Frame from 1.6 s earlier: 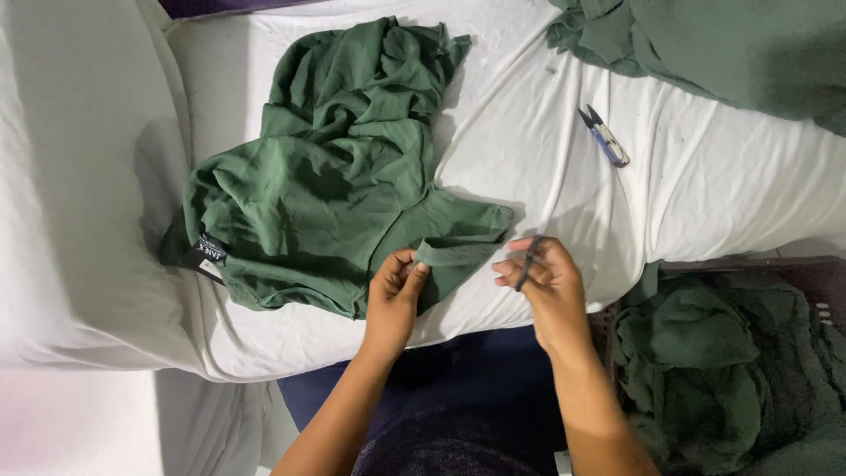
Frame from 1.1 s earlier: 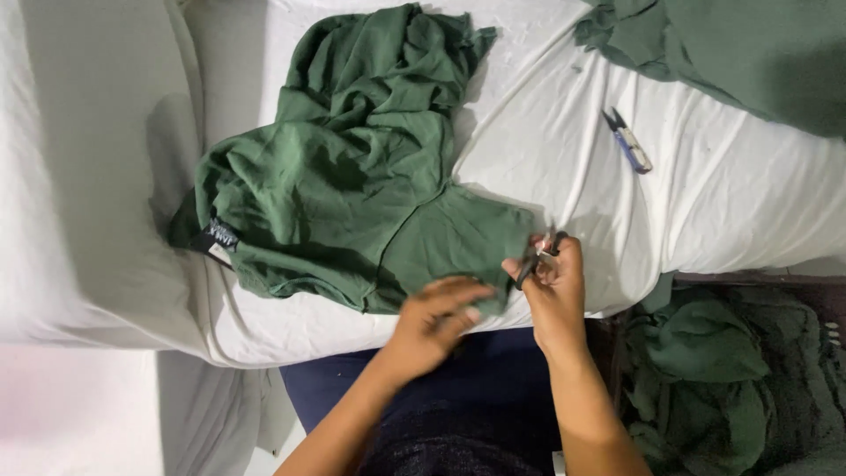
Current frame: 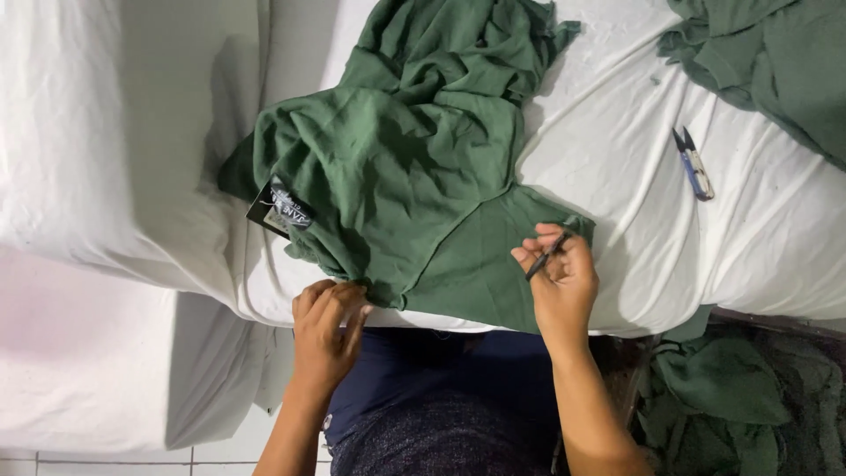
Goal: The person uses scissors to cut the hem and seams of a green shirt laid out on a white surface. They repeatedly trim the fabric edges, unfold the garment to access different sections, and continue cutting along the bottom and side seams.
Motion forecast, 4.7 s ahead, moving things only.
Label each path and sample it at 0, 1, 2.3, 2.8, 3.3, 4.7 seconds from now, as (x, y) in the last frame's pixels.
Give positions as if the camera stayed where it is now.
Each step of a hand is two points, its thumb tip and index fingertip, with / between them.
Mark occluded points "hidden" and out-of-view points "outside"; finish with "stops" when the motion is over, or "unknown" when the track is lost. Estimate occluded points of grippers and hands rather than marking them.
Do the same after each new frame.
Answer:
green shirt: (412, 165) (409, 169) (400, 155) (402, 131) (474, 52) (430, 127)
black-handled scissors: (551, 251) (540, 249) (541, 133) (634, 41) (832, 134) (624, 252)
left hand: (370, 302)/(364, 298) (396, 309)/(395, 295) (363, 319)/(383, 297) (310, 194)/(308, 174) (223, 90)/(218, 22) (274, 205)/(274, 220)
right hand: (517, 246)/(541, 244) (526, 266)/(555, 244) (520, 144)/(551, 136) (612, 47)/(634, 40) (755, 136)/(783, 128) (598, 251)/(626, 254)

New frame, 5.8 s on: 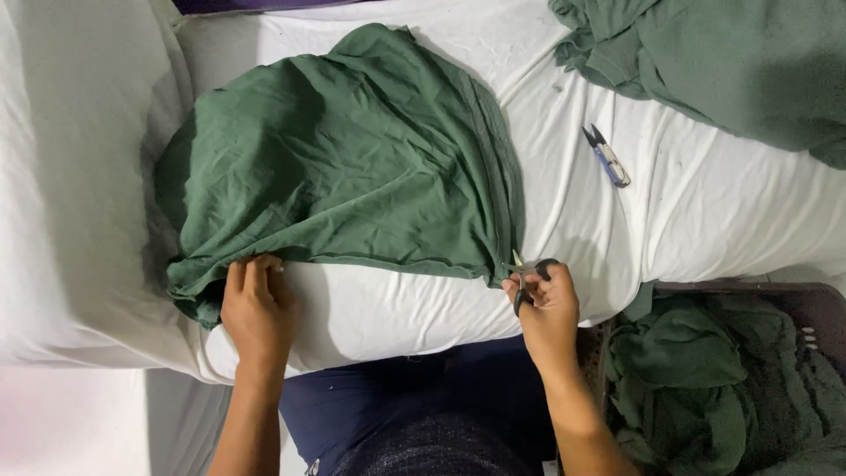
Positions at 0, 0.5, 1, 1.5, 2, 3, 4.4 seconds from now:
green shirt: (350, 165) (349, 174) (316, 185) (317, 179) (313, 185) (317, 185) (462, 214)
black-handled scissors: (525, 278) (545, 293) (461, 297) (441, 306) (474, 297) (469, 280) (810, 236)
left hand: (277, 270)/(281, 269) (452, 287)/(454, 284) (339, 309)/(342, 314) (363, 313)/(365, 316) (374, 323)/(377, 322) (397, 349)/(403, 336) (319, 136)/(326, 160)
right hand: (504, 280)/(528, 278) (518, 291)/(540, 290) (445, 325)/(471, 273) (422, 327)/(446, 306) (443, 309)/(467, 296) (448, 291)/(465, 279) (759, 212)/(804, 201)

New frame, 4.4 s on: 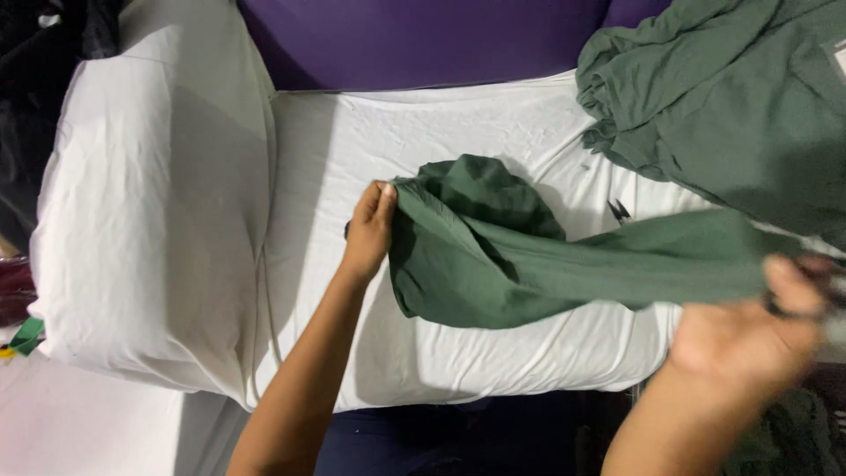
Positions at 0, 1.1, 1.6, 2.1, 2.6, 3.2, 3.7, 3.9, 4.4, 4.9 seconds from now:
green shirt: (509, 258) (455, 243) (457, 245) (456, 247) (449, 245) (452, 231) (454, 228) stops
black-handled scissors: (817, 294) (637, 314) (644, 319) (635, 318) (549, 330) (580, 318) (580, 302) (529, 319) (482, 312) (515, 342)
left hand: (386, 185)/(389, 205) (324, 332)/(307, 328) (322, 344)/(310, 338) (318, 358)/(310, 347) (308, 374)/(339, 345) (318, 291)/(325, 300) (321, 280)/(329, 292) (324, 280)/(331, 290) (326, 288)/(327, 285) (312, 300)/(312, 272)
right hand: (771, 271)/(808, 264) (600, 312)/(633, 316) (618, 325)/(639, 325) (607, 320)/(628, 328) (534, 336)/(552, 325) (578, 321)/(575, 313) (572, 298)/(582, 300) (512, 311)/(521, 313) (451, 321)/(472, 310) (500, 337)/(510, 329)

